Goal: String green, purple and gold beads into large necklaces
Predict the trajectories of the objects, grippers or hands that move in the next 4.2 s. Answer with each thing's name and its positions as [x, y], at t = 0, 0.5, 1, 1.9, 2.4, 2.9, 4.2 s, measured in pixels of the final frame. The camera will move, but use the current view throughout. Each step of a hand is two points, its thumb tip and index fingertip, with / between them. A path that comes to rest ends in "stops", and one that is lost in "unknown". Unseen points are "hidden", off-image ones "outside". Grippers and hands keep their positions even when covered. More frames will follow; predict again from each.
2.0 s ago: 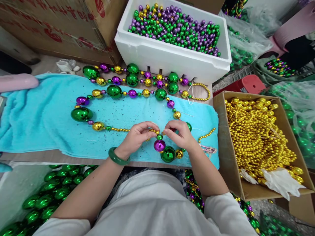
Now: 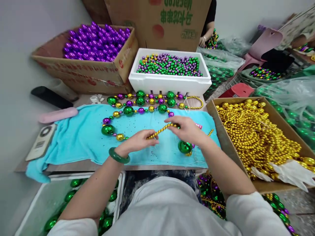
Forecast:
green, purple and gold bead necklace: [160, 130] [165, 102] hidden hidden hidden outside hidden

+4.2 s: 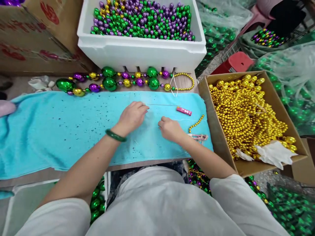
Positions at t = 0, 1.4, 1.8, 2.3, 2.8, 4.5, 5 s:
long beading needle: hidden [166, 108] [166, 115] [168, 115] [168, 115] [159, 114] [168, 111]
thin clear thread: hidden [168, 124] [170, 126] [171, 125] [171, 125] [186, 127] hidden
left hand: [146, 111]/[149, 109] [162, 123]/[166, 118] [162, 128]/[165, 123] [161, 128]/[165, 124] [161, 128]/[165, 123] [148, 118]/[155, 115] [156, 112]/[159, 113]
right hand: [162, 126]/[160, 127] [171, 109]/[173, 113] [171, 113]/[174, 116] [172, 113]/[174, 115] [173, 113]/[175, 116] [304, 64]/[303, 72] [294, 68]/[294, 66]

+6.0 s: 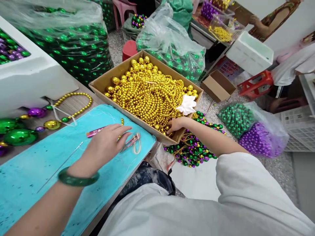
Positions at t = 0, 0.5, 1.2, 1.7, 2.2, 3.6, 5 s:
handful of large gold beads: hidden hidden hidden [129, 73] [124, 61] outside outside
left hand: [130, 133]/[132, 129] [122, 102]/[125, 100] [122, 90]/[121, 84] [130, 86]/[129, 82] [94, 62]/[98, 67] outside outside
right hand: [168, 135]/[168, 128] [150, 83]/[154, 85] [128, 73]/[130, 68] [128, 76]/[133, 75] [125, 38]/[123, 56] unknown

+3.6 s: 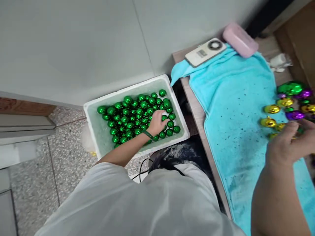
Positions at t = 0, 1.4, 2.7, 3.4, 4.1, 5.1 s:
handful of large green beads: hidden [160, 112] [256, 103] [256, 103] [259, 97] [258, 102]
left hand: [168, 120]/[166, 113] [171, 120]/[167, 111] [247, 68]/[249, 47] [168, 107]/[165, 99] [171, 108]/[168, 101] [151, 103]/[146, 96]
right hand: [291, 127]/[306, 115] [184, 128]/[184, 130] [246, 148]/[241, 145] [242, 142]/[238, 141] [234, 102]/[237, 91] [239, 110]/[261, 96]

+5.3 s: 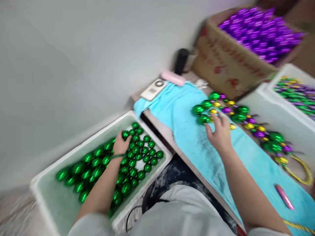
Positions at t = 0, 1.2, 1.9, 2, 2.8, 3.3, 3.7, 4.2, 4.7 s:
handful of large green beads: [125, 135] [214, 123] stops
handful of large purple beads: hidden hidden hidden hidden [264, 62] [290, 23] [275, 15] [283, 54] [239, 138]
left hand: [132, 135]/[125, 130] [259, 102]/[264, 90] [260, 67]/[261, 64] [255, 69]/[260, 66] [267, 71]/[273, 69] [302, 25]/[299, 19] [287, 8]/[289, 5] [298, 51]/[295, 40] [230, 143]/[239, 137]
right hand: [207, 124]/[213, 114] [274, 138]/[274, 132] outside outside outside [280, 65]/[271, 64] unknown

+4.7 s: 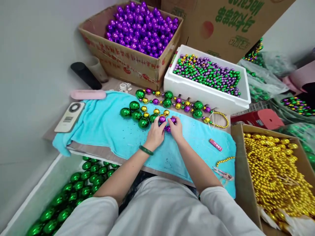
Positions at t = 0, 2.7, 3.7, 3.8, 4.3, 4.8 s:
handful of small green beads: hidden [220, 73] [188, 116] [184, 121] [185, 123] [185, 123]
right hand: [169, 119]/[170, 117] [220, 68]/[217, 69] [184, 117]/[184, 116] [181, 124]/[180, 121] [188, 113]/[186, 109] [204, 85]/[202, 83]

